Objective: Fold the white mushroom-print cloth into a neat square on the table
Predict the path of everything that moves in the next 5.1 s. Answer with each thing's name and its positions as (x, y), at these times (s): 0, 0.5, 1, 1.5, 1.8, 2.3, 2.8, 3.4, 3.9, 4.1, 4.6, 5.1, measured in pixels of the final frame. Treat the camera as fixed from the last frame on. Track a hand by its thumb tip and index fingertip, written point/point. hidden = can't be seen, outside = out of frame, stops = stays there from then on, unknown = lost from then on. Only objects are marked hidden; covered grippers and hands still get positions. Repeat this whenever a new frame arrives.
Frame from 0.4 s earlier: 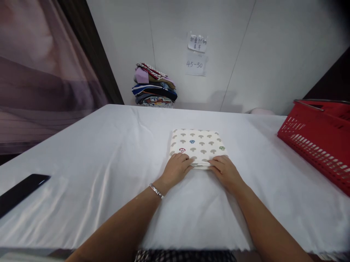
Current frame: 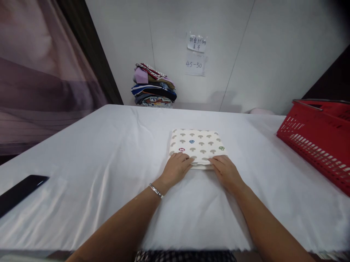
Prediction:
left hand: (192, 165)/(195, 159) (192, 166)/(194, 160) (192, 166)/(194, 161) (193, 167)/(195, 160) (193, 164)/(195, 159) (190, 163)/(194, 159) (180, 165)/(183, 161) (199, 171)/(206, 164) (169, 160)/(172, 159) (167, 157)/(169, 160) (171, 160)/(169, 159) (189, 157)/(188, 148)
right hand: (214, 164)/(207, 160) (213, 165)/(206, 161) (214, 168)/(207, 163) (212, 167)/(207, 162) (210, 165)/(207, 161) (210, 164)/(207, 161) (214, 166)/(209, 162) (212, 167)/(206, 159) (207, 172)/(198, 162) (206, 172)/(197, 162) (209, 163)/(205, 158) (212, 159)/(211, 152)

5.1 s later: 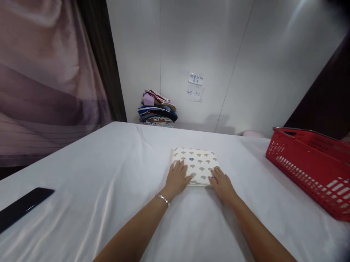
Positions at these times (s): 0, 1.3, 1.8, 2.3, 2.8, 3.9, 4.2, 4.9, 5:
left hand: (190, 174)/(189, 165) (191, 158)/(186, 152) (190, 159)/(186, 151) (191, 158)/(186, 151) (182, 158)/(176, 151) (185, 178)/(186, 173) (184, 176)/(186, 176) (186, 179)/(188, 177) (186, 178)/(188, 178)
right hand: (210, 177)/(209, 171) (200, 157)/(203, 152) (192, 159)/(193, 154) (213, 168)/(214, 163) (218, 169)/(220, 164) (206, 181)/(203, 182) stops

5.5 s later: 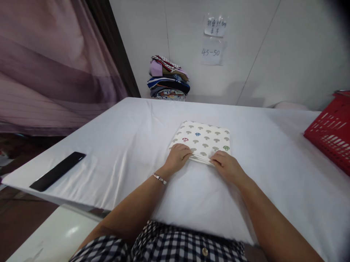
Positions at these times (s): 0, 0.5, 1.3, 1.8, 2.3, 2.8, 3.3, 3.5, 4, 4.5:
left hand: (192, 154)/(193, 155) (193, 156)/(195, 156) (192, 157)/(195, 155) (185, 150)/(186, 150) (174, 146)/(176, 147) (174, 145)/(172, 144) (175, 143)/(173, 142) (179, 148)/(175, 147) (190, 155)/(189, 153) (198, 157)/(197, 160)
right hand: (213, 160)/(210, 163) (213, 161)/(207, 161) (212, 162)/(207, 162) (219, 166)/(212, 163) (227, 165)/(224, 161) (227, 161)/(230, 156) (224, 158)/(232, 150) (227, 156)/(234, 147) (219, 161)/(215, 157) (211, 160)/(205, 159)

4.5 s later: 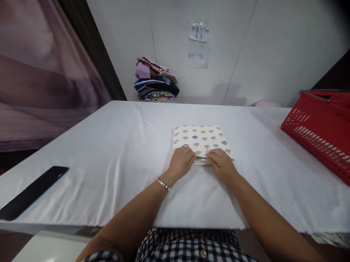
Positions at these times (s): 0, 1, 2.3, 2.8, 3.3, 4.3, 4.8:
left hand: (196, 157)/(195, 159) (197, 159)/(196, 159) (192, 159)/(192, 159) (193, 161)/(192, 160) (193, 161)/(192, 160) (186, 161)/(187, 163) (177, 151)/(176, 148)
right hand: (209, 158)/(203, 157) (212, 159)/(206, 158) (213, 161)/(208, 157) (212, 162)/(207, 158) (212, 161)/(207, 158) (212, 162)/(208, 161) (223, 152)/(221, 151)

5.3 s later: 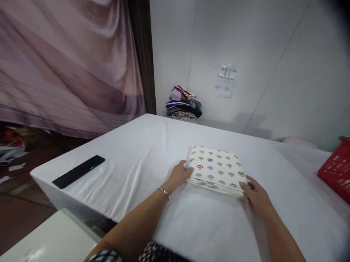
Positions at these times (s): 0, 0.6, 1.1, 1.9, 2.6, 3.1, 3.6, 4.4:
left hand: (192, 169)/(187, 162) (197, 172)/(191, 173) (197, 189)/(195, 175) (198, 185)/(199, 181) (197, 184)/(199, 185) (196, 184)/(199, 185) (200, 187)/(202, 182) (200, 185)/(202, 183)
right hand: (241, 183)/(244, 176) (248, 180)/(248, 175) (218, 188)/(213, 182) (212, 186)/(208, 183) (211, 186)/(209, 185) stops

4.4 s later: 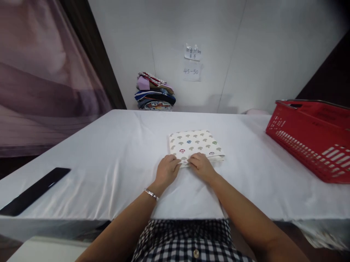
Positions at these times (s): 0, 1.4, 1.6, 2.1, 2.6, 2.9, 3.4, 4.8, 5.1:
left hand: (180, 164)/(182, 162) (194, 158)/(194, 161) (194, 160)/(195, 162) (195, 162)/(194, 162) (195, 163)/(195, 160) (195, 163)/(195, 160) (196, 165)/(196, 160) (192, 160)/(194, 159) (190, 160)/(194, 158)
right hand: (189, 163)/(187, 163) (220, 154)/(214, 153) (219, 156)/(214, 155) (219, 159)/(214, 155) (214, 160)/(211, 155) (210, 160)/(206, 156) (210, 160)/(206, 158) (208, 159)/(204, 156) (209, 159)/(205, 155)

